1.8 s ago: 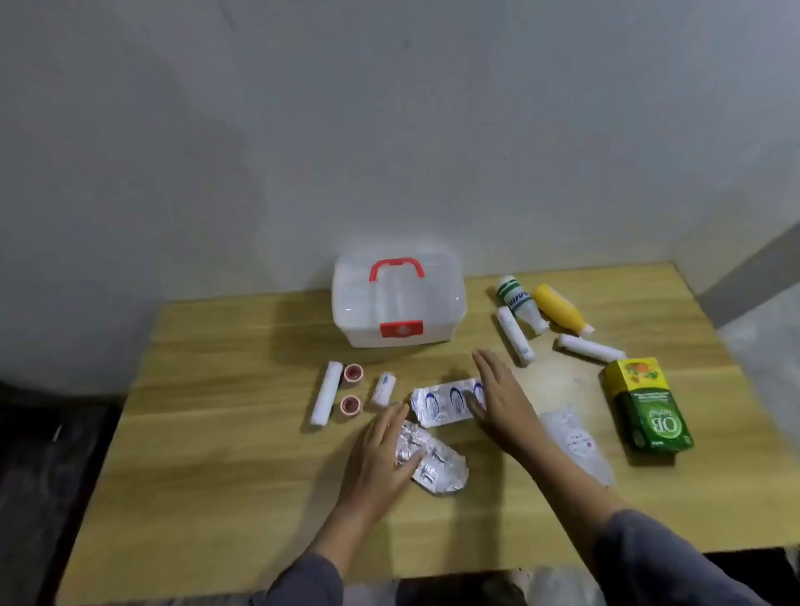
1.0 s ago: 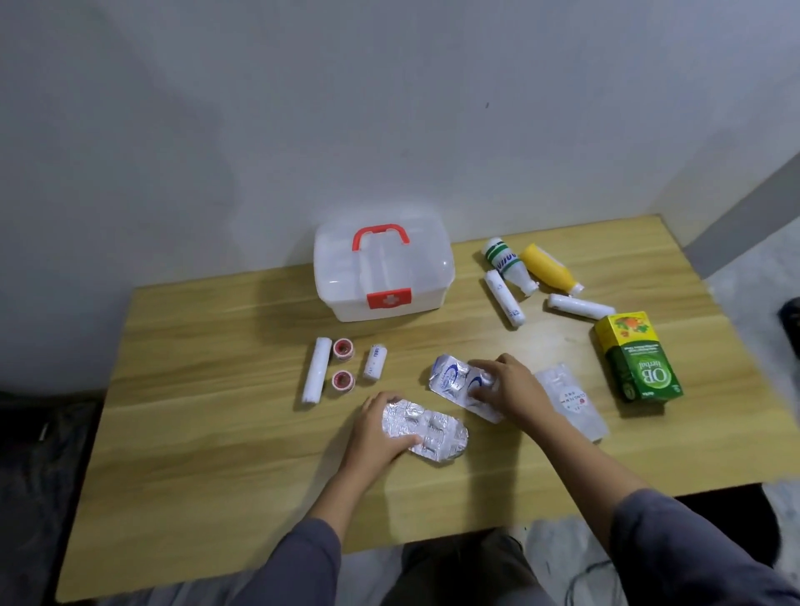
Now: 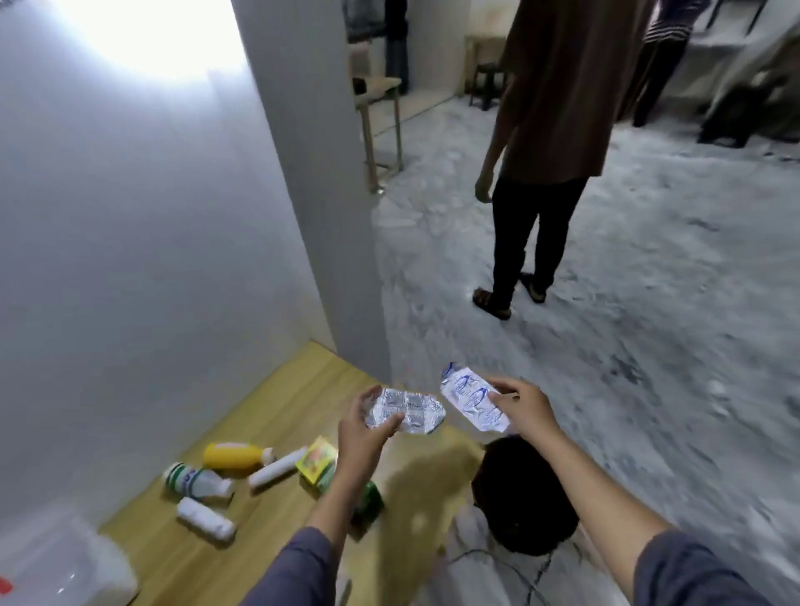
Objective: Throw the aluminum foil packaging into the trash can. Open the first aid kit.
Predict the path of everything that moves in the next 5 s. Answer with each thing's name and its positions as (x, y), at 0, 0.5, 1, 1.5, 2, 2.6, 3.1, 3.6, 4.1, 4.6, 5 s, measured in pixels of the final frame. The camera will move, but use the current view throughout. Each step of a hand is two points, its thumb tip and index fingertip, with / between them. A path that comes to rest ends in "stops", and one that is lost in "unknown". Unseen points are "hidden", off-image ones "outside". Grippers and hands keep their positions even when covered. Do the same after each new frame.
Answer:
translucent first aid kit with red handle: (56, 568) (56, 568) (56, 568) (56, 568) (56, 568) (56, 568) (56, 568) (56, 568) outside outside outside
silver foil blister pack: (406, 411) (548, 413) (557, 439) hidden hidden hidden hidden hidden hidden hidden hidden
foil pack with blue print: (474, 397) (575, 475) (527, 493) (527, 493) hidden hidden hidden hidden hidden hidden hidden
left hand: (407, 417)/(386, 390) (541, 412)/(534, 393) (551, 436)/(536, 417) (533, 390)/(514, 364) (308, 434)/(287, 393) outside outside outside outside outside outside
right hand: (493, 400)/(488, 385) (608, 456)/(604, 447) (588, 457)/(596, 455) (568, 402)/(578, 388) (370, 419)/(381, 384) outside outside outside outside outside outside

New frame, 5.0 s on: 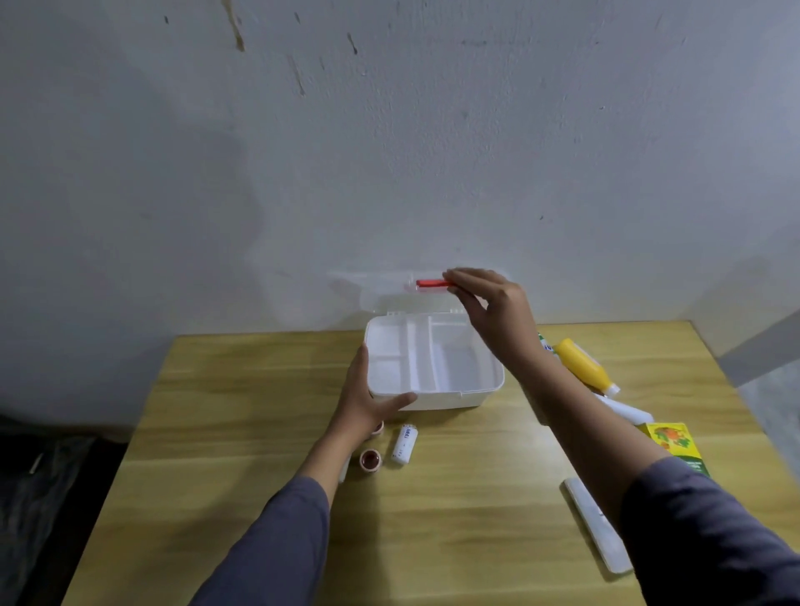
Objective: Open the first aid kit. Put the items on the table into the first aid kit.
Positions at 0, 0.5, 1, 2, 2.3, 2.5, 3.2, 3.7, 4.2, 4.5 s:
green and yellow medicine box: (675, 446) (675, 446) (675, 446) (613, 386) (494, 352) (470, 348) (462, 358) (457, 363) (449, 358) (451, 359)
left hand: (418, 394)/(368, 341) (421, 399)/(372, 346) (432, 404)/(385, 343) (431, 407)/(381, 348) (433, 407)/(380, 347) (435, 406)/(379, 348) stops
right hand: (452, 285)/(448, 272) (508, 260)/(501, 248) (509, 268)/(511, 258) (591, 412)/(630, 374) (500, 376)/(502, 323) (482, 366)/(476, 318) (462, 378)/(462, 334) (452, 378)/(467, 351) (436, 373)/(454, 344) (447, 361)/(457, 332)

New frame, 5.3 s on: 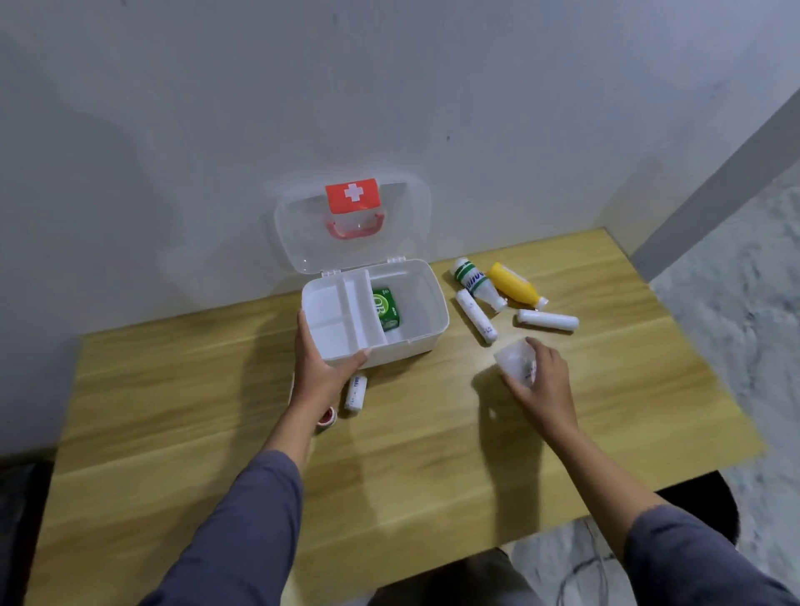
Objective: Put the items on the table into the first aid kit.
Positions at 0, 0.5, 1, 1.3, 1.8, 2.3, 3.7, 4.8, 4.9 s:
flat clear plastic packet: (518, 362) (387, 301) (390, 298) (390, 300) (389, 299) (380, 295) stops
white bottle with green label: (479, 284) (479, 284) (479, 284) (479, 284) (479, 284) (479, 284) (396, 313) (392, 319) (392, 319)
yellow bottle with white cap: (515, 285) (515, 285) (515, 285) (515, 285) (515, 285) (515, 285) (515, 285) (472, 308) (473, 307)
right hand: (499, 368)/(524, 335) (389, 323)/(376, 281) (393, 314)/(399, 268) (393, 310)/(400, 282) (391, 306)/(410, 281) (447, 261)/(447, 249) (390, 318)/(391, 307) (478, 328)/(489, 311) (479, 325)/(491, 316)

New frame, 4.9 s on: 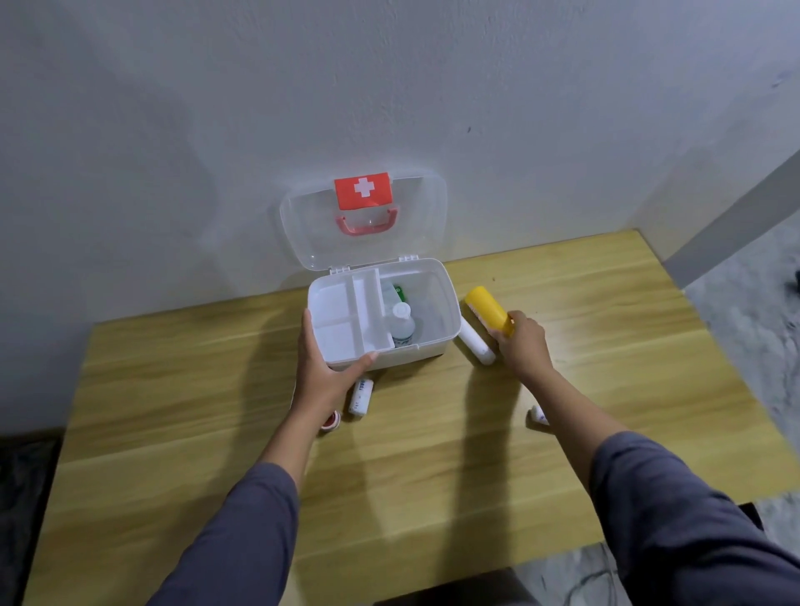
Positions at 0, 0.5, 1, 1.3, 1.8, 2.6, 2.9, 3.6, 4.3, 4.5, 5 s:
yellow bottle with white cap: (489, 311) (484, 260) (425, 328) stops
wrapped white gauze roll: (475, 341) (475, 341) (475, 341) (475, 341) (475, 341) (471, 325) (475, 276) (427, 294) (444, 302) stops
wrapped white gauze roll: (539, 414) (539, 414) (539, 414) (539, 414) (552, 441) (480, 319) (488, 275) (430, 282) (437, 289) stops
red and white tape roll: (330, 420) (330, 420) (330, 420) (330, 420) (330, 420) (330, 420) (330, 420) (330, 420) (330, 420) (330, 420) (315, 413)
left hand: (375, 355)/(311, 305) (377, 355)/(315, 304) (378, 356)/(321, 304) (374, 355)/(310, 305) (373, 354)/(308, 308) (375, 354)/(307, 311) (377, 354)/(308, 308) (375, 355)/(308, 307) (353, 395)/(294, 375) (348, 398)/(305, 380) (342, 392)/(326, 377)
right hand: (494, 331)/(507, 321) (512, 256)/(518, 251) (426, 324)/(428, 303) (452, 335)/(452, 312) (545, 443)/(554, 416) (481, 349)/(482, 317) (484, 303)/(488, 273) (433, 291)/(424, 270) (452, 285)/(441, 265) stops

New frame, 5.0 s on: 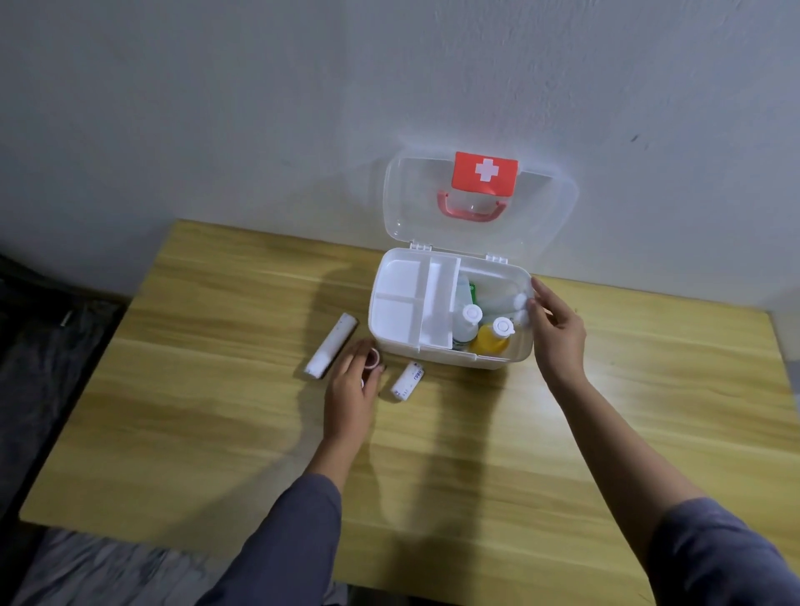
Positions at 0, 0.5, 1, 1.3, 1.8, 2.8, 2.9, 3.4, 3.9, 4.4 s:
red and white tape roll: (370, 359) (344, 342) (424, 268) stops
red and white tape roll: (350, 381) (337, 369) (410, 284) hidden hidden (400, 272) stops
long white bandage roll: (330, 346) (330, 346) (330, 346) (330, 346) (330, 346) (330, 346) (330, 346) (370, 350) (376, 349) (351, 380)
short white bandage roll: (406, 381) (406, 381) (406, 381) (406, 381) (406, 381) (406, 381) (406, 381) (406, 381) (400, 372) (353, 406)
left hand: (380, 368)/(369, 347) (359, 343)/(339, 325) (435, 280)/(426, 251) (436, 278)/(426, 249) (440, 274)/(415, 235) (394, 289)/(394, 272) (385, 288)/(381, 270) (402, 384)/(348, 341) (419, 369)/(365, 337) (369, 397)/(336, 374)

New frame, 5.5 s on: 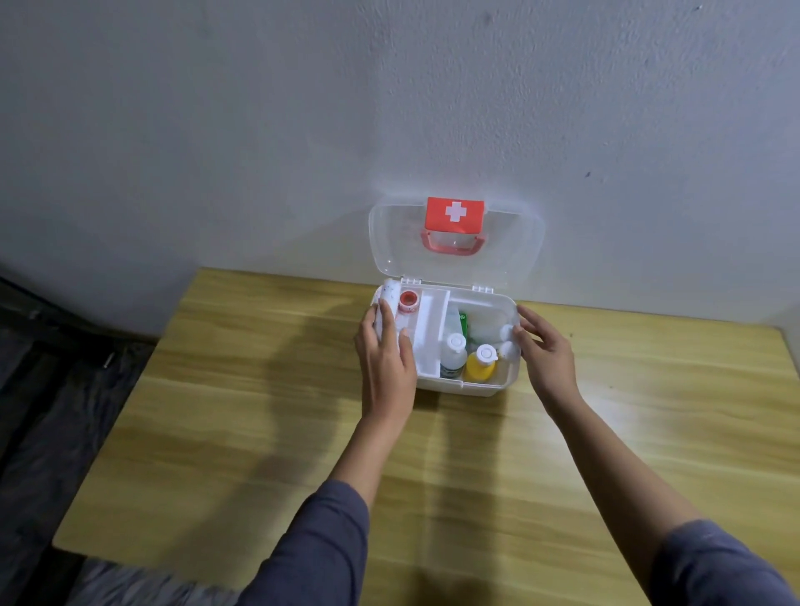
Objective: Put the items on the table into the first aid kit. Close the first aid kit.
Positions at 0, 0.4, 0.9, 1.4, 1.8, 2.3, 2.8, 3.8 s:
long white bandage roll: (389, 304) (431, 310) (424, 323) stops
left hand: (403, 331)/(383, 301) (437, 339)/(430, 310) (389, 346)/(352, 316) (411, 370)/(374, 323) (406, 375)/(372, 324) (407, 371)/(369, 319) (406, 372)/(368, 320) (432, 340)/(401, 276)
right hand: (514, 328)/(514, 305) (515, 327)/(514, 303) (483, 248)/(487, 213) (457, 253)/(456, 231) (447, 379)/(443, 366) (449, 390)/(459, 360) (445, 379)/(458, 339) (487, 350)/(532, 304)

